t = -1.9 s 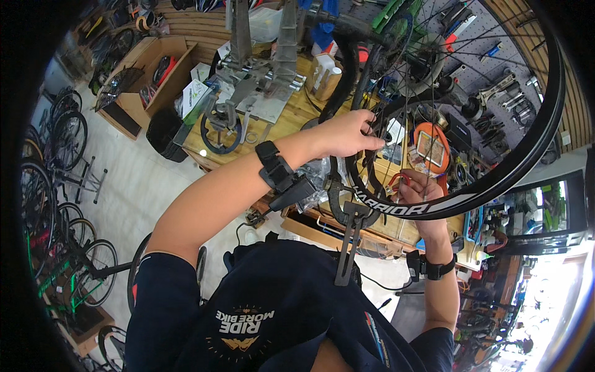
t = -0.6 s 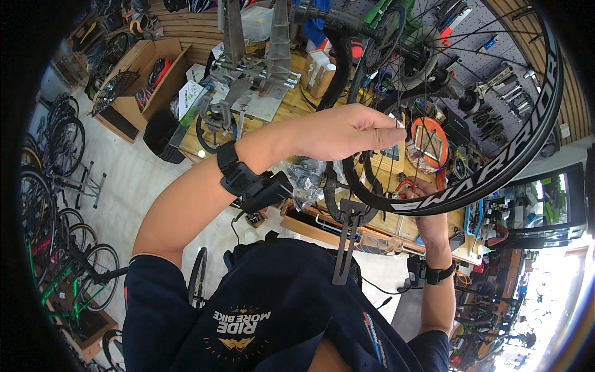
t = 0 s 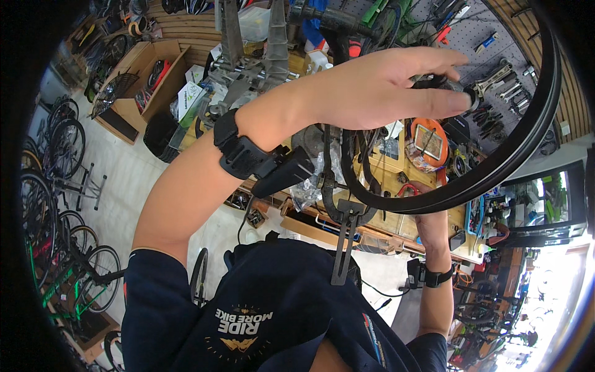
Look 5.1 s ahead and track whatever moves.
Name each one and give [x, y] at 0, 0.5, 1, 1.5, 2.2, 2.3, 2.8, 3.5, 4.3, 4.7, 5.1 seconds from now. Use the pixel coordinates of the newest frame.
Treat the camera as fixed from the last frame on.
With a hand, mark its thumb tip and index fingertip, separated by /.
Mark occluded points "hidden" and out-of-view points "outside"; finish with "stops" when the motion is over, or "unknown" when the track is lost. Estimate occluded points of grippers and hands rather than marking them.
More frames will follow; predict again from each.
black Warrior bicycle wheel: [426, 65] [427, 67] [427, 71] [424, 67] [432, 75] [432, 74] [428, 75] [367, 61] [367, 53] stops
small red spoke wrench: [407, 190] [406, 190] [407, 191] [409, 191] [407, 222] [409, 224] [412, 187] [371, 169] [364, 163] [363, 162] [382, 148]
left hand: [462, 106]/[465, 65] [421, 110]/[424, 99] [399, 131]/[391, 121] [378, 148]/[361, 119] [380, 146]/[365, 135] [382, 148]/[367, 132] [394, 142]/[377, 142] [370, 136]/[363, 122] stops
right hand: [409, 201]/[411, 188] [408, 203]/[410, 188] [409, 204]/[412, 188] [411, 203]/[416, 192] [414, 218]/[413, 211] [416, 220]/[414, 213] [417, 199]/[415, 182] [376, 170]/[369, 160] [360, 173]/[355, 159] [358, 174]/[351, 172] [378, 145]/[375, 143]

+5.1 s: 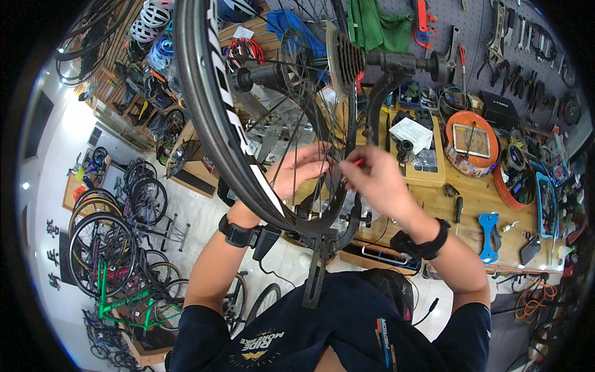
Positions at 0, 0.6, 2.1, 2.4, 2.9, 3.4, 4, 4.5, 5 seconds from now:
small red spoke wrench: [353, 167] [333, 198] [355, 180] [358, 179] [338, 185] [332, 197] [332, 191] stops
left hand: [324, 165]/[331, 146] [295, 138]/[318, 138] [286, 109]/[316, 107] [288, 111]/[318, 109] [286, 118]/[311, 112] [317, 184]/[315, 161] [324, 194]/[320, 183] stops
right hand: [341, 166]/[348, 165] [337, 175]/[331, 183] [375, 152]/[354, 166] [374, 156]/[358, 169] [352, 171]/[340, 162] [329, 199]/[331, 181] [331, 193]/[322, 186] [330, 191]/[326, 185] [328, 196]/[328, 186]

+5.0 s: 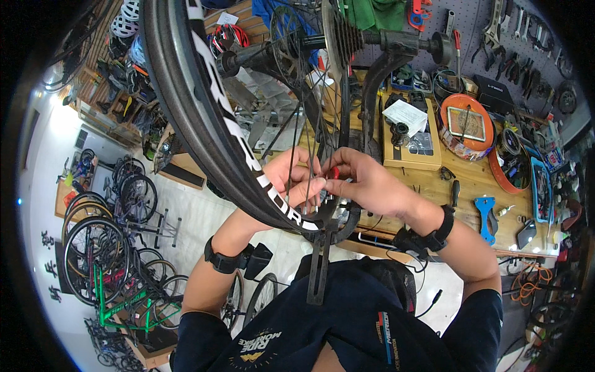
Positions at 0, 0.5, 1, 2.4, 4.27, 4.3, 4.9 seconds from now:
left hand: [323, 182]/[317, 171] [321, 183]/[316, 171] [322, 181]/[319, 169] [323, 167]/[317, 164] [322, 154]/[322, 130] [322, 155]/[322, 130] [315, 152]/[319, 131]
right hand: [326, 185]/[324, 174] [325, 186]/[321, 180] [323, 183]/[321, 184] [333, 176]/[325, 174] [310, 186]/[326, 174] [308, 184]/[323, 171] [318, 191]/[323, 188]

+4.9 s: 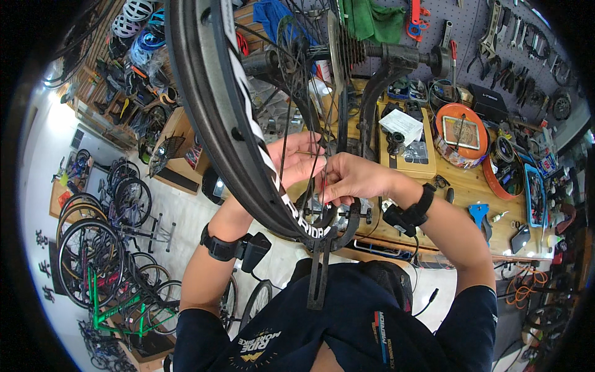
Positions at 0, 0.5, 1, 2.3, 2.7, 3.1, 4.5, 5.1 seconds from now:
black Warrior bicycle wheel: [290, 79] [289, 81] [291, 79] [289, 82] [291, 79] [292, 77] [311, 99] [312, 94]
small red spoke wrench: [324, 184] [347, 176] [332, 188] [333, 184] [331, 185] [323, 188] [338, 208] [359, 161]
left hand: [317, 161]/[321, 140] [319, 166]/[323, 141] [322, 166]/[323, 139] [322, 165]/[322, 139] [320, 165]/[322, 139] [322, 167]/[324, 140] [319, 140]/[325, 147] [320, 133]/[328, 140]
right hand: [319, 198]/[323, 195] [339, 175]/[341, 177] [320, 196]/[334, 194] [321, 186]/[329, 193] [317, 190]/[327, 197] [314, 198]/[331, 195] [326, 179]/[313, 187] [346, 134]/[337, 144]

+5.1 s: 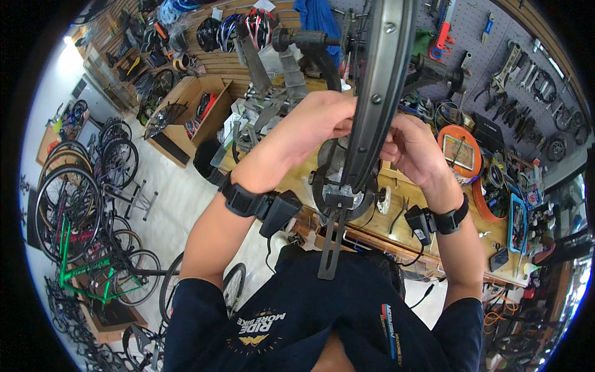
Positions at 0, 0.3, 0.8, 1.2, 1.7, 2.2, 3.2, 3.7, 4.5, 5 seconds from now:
black Warrior bicycle wheel: [377, 70] [337, 70] [338, 69] [350, 70] [367, 65] stops
small red spoke wrench: [388, 139] [388, 157] [398, 168] [433, 198] [436, 275] [409, 310] [472, 266] [470, 264] [433, 255] [413, 252]
left hand: [374, 102]/[370, 114] [352, 141]/[352, 120] [327, 96]/[344, 105] [344, 116]/[351, 94] [314, 137]/[323, 135] [300, 183]/[305, 169] [300, 189]/[297, 180] [304, 192]/[301, 172] [317, 194]/[320, 170] [318, 193]/[322, 170]
right hand: [383, 114]/[372, 122] [381, 151]/[374, 153] [391, 168]/[386, 165] [428, 196]/[425, 190] [437, 269]/[435, 263] [409, 305]/[411, 299] [472, 260]/[471, 255] [466, 259]/[466, 255] [433, 251]/[431, 246] [424, 242]/[415, 245]

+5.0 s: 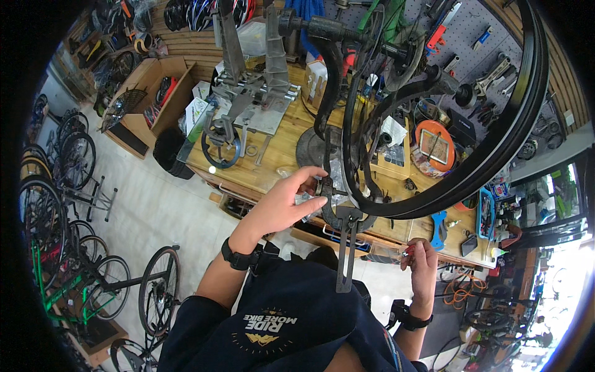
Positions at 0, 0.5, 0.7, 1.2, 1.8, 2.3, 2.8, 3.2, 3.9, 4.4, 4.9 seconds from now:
black Warrior bicycle wheel: [411, 73] [411, 73] [411, 73] [411, 73] [400, 77] [398, 78] [395, 72] [406, 69] [410, 65] stops
small red spoke wrench: [409, 251] [401, 261] [407, 246] [435, 217] [428, 214] [425, 211] hidden hidden [426, 189] [415, 219] [414, 221]
left hand: [325, 202]/[326, 175] [325, 202]/[326, 175] [325, 202]/[326, 175] [326, 201]/[327, 176] [327, 200]/[328, 176] [327, 200]/[328, 176] [327, 201]/[327, 176] [326, 201]/[326, 176] [383, 137]/[364, 129] [408, 128]/[388, 108] [390, 133]/[366, 115]
right hand: [420, 242]/[410, 244] [409, 248]/[402, 252] [414, 238]/[409, 239] [406, 226]/[437, 179] [395, 224]/[424, 181] [388, 216]/[416, 182] [393, 213]/[412, 194] [529, 112]/[508, 101] [438, 187]/[430, 179] [422, 205]/[417, 201] [423, 201]/[414, 199]

